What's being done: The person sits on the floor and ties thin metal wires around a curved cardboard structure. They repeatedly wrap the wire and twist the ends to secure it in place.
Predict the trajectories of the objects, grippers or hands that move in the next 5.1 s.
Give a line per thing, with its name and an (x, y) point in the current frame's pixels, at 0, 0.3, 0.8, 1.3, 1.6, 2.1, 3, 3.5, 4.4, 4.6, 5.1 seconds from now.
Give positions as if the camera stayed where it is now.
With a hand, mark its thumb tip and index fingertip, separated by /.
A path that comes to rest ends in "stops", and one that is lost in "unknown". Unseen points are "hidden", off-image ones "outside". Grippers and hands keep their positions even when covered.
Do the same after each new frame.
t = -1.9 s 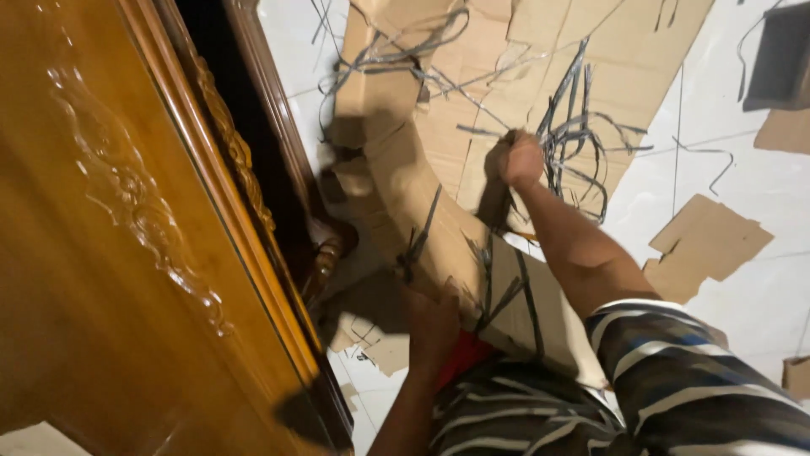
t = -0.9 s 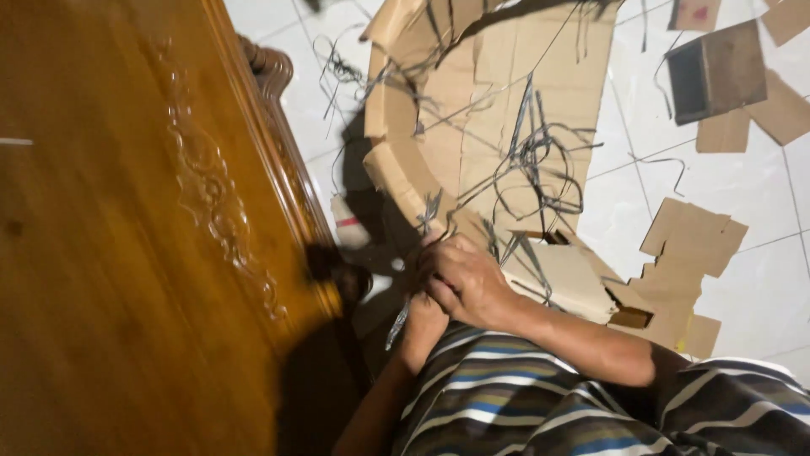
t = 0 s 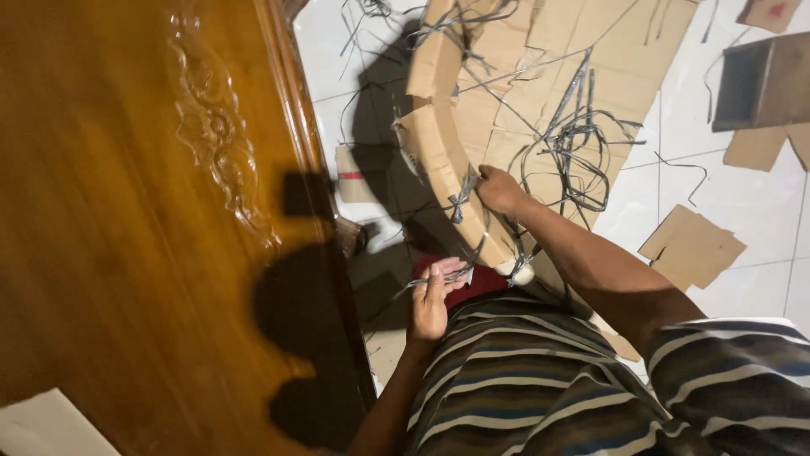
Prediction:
gray plastic tying strip: (478, 247) (479, 250) (477, 214) (485, 216) (477, 213) (492, 253) (466, 245) (465, 248) (471, 249) (478, 246) (487, 242)
left hand: (431, 267)/(454, 259) (430, 275)/(442, 284) (441, 236)/(431, 224) (469, 227)/(466, 217) (456, 209)/(473, 213) (445, 223)/(453, 226) (451, 241)/(460, 260) (451, 246)/(445, 256) (474, 258)/(474, 263) (481, 251)/(481, 258) (476, 253)/(480, 242)
right hand: (475, 178)/(479, 166) (477, 186)/(480, 189) (450, 177)/(461, 196) (498, 154)/(507, 171) (513, 165)/(519, 178) (463, 173)/(468, 179) (478, 251)/(465, 243) (473, 251)/(483, 254) (477, 256)/(472, 258) (480, 260)/(469, 261) (491, 252)/(486, 263)

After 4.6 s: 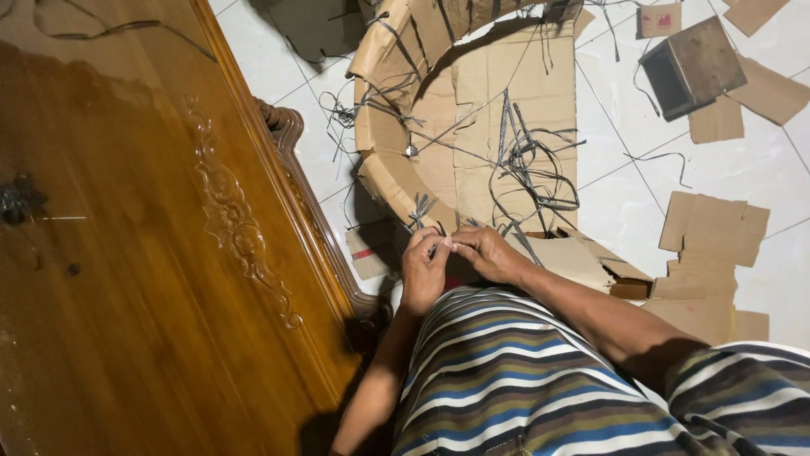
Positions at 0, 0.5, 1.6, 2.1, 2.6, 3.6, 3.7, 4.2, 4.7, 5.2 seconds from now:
left hand: (448, 240)/(451, 247) (452, 250)/(451, 240) (449, 242)/(453, 249) (449, 236)/(455, 240) (440, 239)/(451, 247) (453, 252)/(451, 248) (452, 251)/(450, 244) (439, 260)/(441, 268) (449, 235)/(451, 229) (453, 231)/(453, 230)
right hand: (449, 247)/(442, 253) (455, 238)/(455, 248) (448, 230)/(452, 229) (458, 250)/(457, 238) (457, 246)/(449, 239) (459, 249)/(469, 253) (454, 246)/(465, 249) (467, 221)/(479, 226) (455, 211)/(462, 225) (452, 229)/(449, 231)

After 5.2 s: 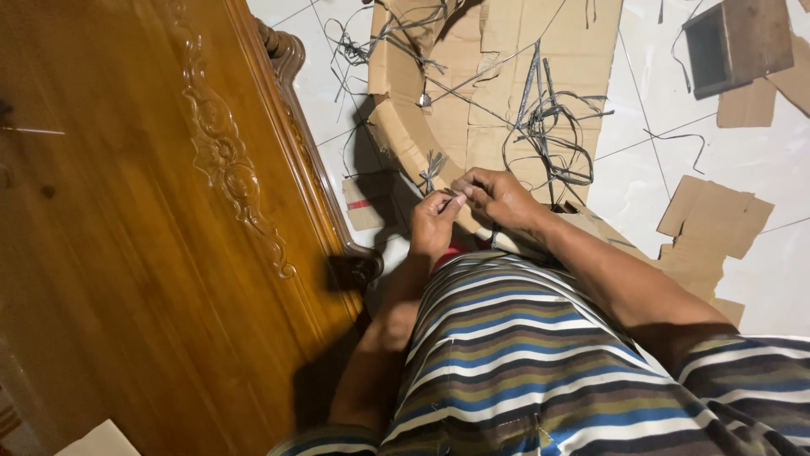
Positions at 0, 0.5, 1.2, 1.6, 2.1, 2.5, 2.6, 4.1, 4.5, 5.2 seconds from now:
left hand: (462, 197)/(463, 196) (453, 190)/(456, 192) (456, 205)/(444, 181) (452, 209)/(439, 181) (451, 208)/(436, 183) (453, 206)/(434, 185) (457, 206)/(443, 191) (461, 200)/(461, 200) stops

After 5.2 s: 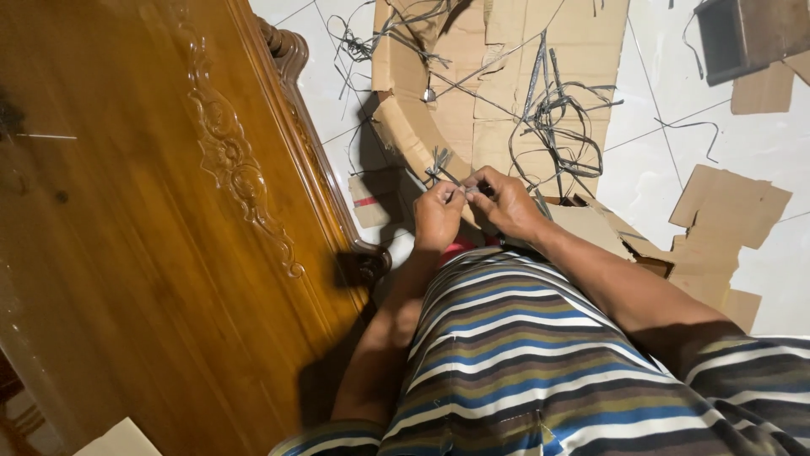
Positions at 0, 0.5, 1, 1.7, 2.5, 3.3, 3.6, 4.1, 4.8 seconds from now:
gray plastic tying strip: hidden hidden hidden hidden (517, 135) (550, 86) (529, 66) (474, 114) (449, 98)
left hand: (461, 191)/(464, 192) (457, 202)/(441, 181) (458, 201)/(458, 197) (458, 204)/(458, 207) (417, 141)/(385, 133) (415, 133)/(386, 126) (427, 130)/(401, 111) (359, 110)/(397, 121) (318, 117)/(343, 119)
right hand: (463, 197)/(463, 183) (480, 209)/(469, 194) (468, 198)/(471, 203) (466, 197)/(469, 200) (522, 157)/(520, 156) (546, 83)/(555, 63) (482, 96)/(478, 66) (405, 141)/(408, 119) (579, 61)/(570, 80)

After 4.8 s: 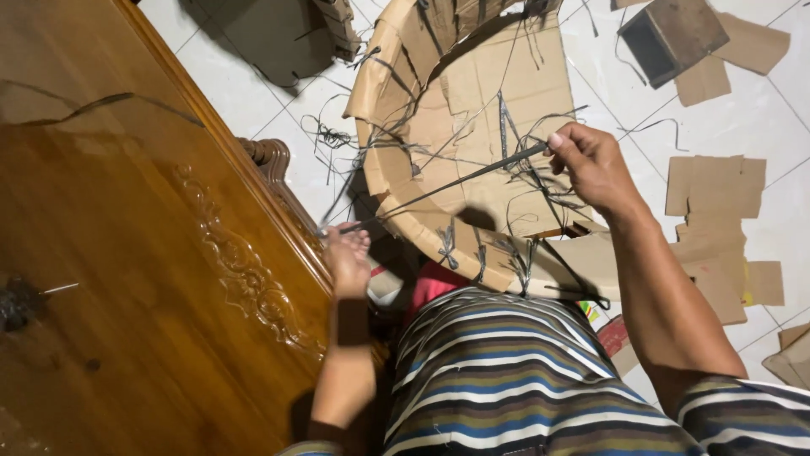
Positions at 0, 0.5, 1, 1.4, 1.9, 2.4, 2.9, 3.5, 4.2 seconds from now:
gray plastic tying strip: (443, 187) (439, 208) (414, 204) (418, 215) (415, 221) (415, 212) (443, 242) (444, 242) (439, 231)
left hand: (325, 229)/(348, 224) (375, 246)/(386, 251) (382, 221)/(350, 217) (412, 231)/(401, 226) (368, 212)/(392, 220) (381, 198)/(398, 190) (419, 250)/(425, 251) (406, 255)/(412, 256) (402, 229)/(407, 230)
right hand: (553, 138)/(550, 153) (522, 157)/(522, 171) (454, 177)/(457, 188) (434, 196)/(442, 201) (424, 202)/(416, 201) (431, 168)/(421, 201) (451, 188)/(445, 203) (437, 202)/(439, 211) (440, 183)/(434, 186)

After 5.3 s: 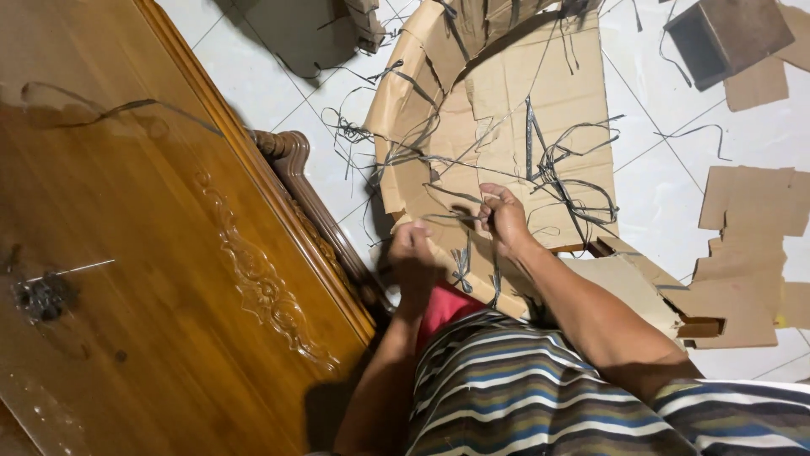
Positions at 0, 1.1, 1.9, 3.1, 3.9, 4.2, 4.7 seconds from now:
gray plastic tying strip: (449, 217) (431, 256) (411, 240) (424, 254) (428, 261) stops
left hand: (421, 225)/(428, 236) (440, 245)/(443, 240) (424, 239)/(435, 253) (403, 240)/(407, 231) (428, 265)/(432, 271) (417, 273)/(419, 283) (394, 288)/(398, 297)
right hand: (488, 199)/(483, 188) (430, 257)/(420, 235) (439, 254)/(423, 231) (430, 260)/(435, 262) (426, 257)/(429, 256) (429, 246)/(437, 246) (454, 227)/(460, 235)

